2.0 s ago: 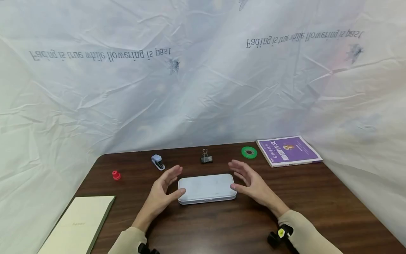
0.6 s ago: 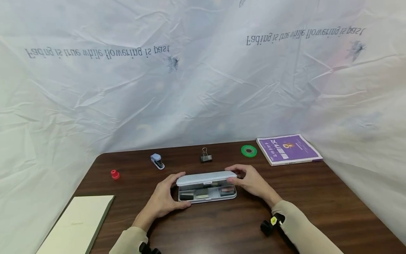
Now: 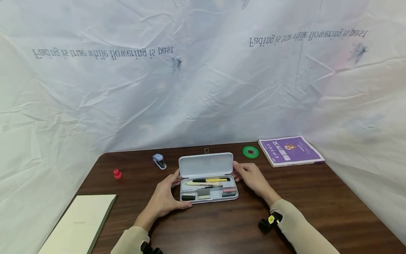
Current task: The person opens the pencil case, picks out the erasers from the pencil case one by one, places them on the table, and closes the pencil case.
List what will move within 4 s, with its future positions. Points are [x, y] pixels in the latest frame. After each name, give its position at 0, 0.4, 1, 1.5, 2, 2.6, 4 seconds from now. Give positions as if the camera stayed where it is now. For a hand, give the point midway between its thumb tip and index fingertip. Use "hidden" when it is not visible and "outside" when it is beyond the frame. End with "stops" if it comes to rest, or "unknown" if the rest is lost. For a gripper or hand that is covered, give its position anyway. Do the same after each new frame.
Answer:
pink eraser: [229, 190] [229, 190] [229, 190] [229, 190] [229, 190] [243, 177] [284, 182]
right hand: [233, 168] [234, 169] [240, 161] [235, 185] [233, 191] [248, 179] [286, 182]

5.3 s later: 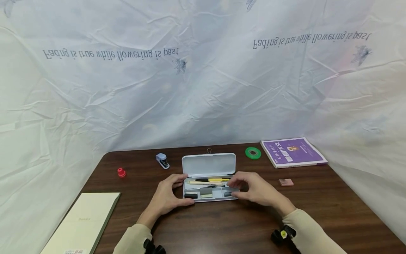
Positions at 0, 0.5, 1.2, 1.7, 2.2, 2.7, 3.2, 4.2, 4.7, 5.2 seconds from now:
blue eraser: [229, 194] [230, 194] [242, 180] [280, 175] [294, 188] [293, 195] stops
right hand: [232, 192] [229, 196] [243, 182] [281, 178] [296, 190] [294, 199] [292, 188] [219, 167] [206, 183] [203, 193]

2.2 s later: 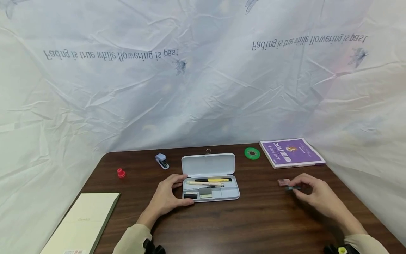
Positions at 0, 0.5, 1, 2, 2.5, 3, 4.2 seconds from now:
gray eraser: [206, 191] [206, 191] [206, 191] [206, 191] [206, 191] [204, 192] [244, 170]
right hand: [294, 190] [293, 199] [290, 188] [218, 167] [205, 183] [203, 193] [244, 173]

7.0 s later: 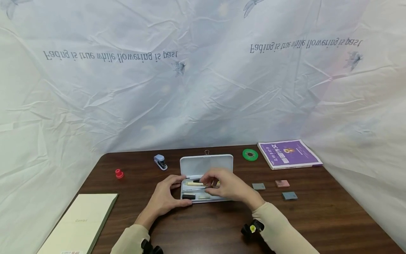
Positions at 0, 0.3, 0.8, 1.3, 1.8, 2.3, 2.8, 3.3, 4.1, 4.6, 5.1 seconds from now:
pale yellow eraser: [204, 196] [204, 196] [203, 196] [204, 196] [205, 196] [214, 181] [244, 176] [261, 187] [265, 196] stops
right hand: [204, 189] [202, 196] [200, 201] [200, 201] [202, 199] [210, 184] [243, 179] [261, 191] [263, 200] [261, 193] [233, 179]

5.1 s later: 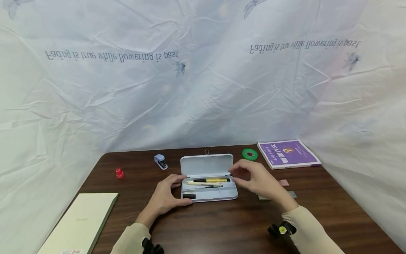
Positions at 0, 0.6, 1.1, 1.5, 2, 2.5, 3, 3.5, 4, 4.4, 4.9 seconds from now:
black eraser: [189, 196] [189, 196] [189, 196] [189, 195] [191, 191] [211, 179] [243, 176] [273, 183] [295, 197] [295, 204] [296, 208]
right hand: [233, 179] [199, 181] [187, 195] [187, 198] [191, 192] [210, 181] [245, 178] [275, 185] [298, 199] [299, 206] [298, 214]

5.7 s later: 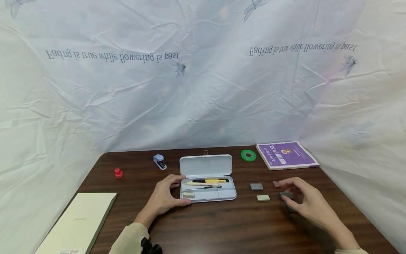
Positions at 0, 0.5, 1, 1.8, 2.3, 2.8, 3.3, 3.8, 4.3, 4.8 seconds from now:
off-white eraser: [189, 195] [189, 195] [189, 195] [189, 195] [188, 194] [188, 194] [195, 188] [212, 180] [244, 178] [262, 194]
right hand: [283, 193] [245, 178] [213, 173] [189, 191] [189, 196] [189, 195] [194, 192] [211, 183] [244, 181] [265, 198]

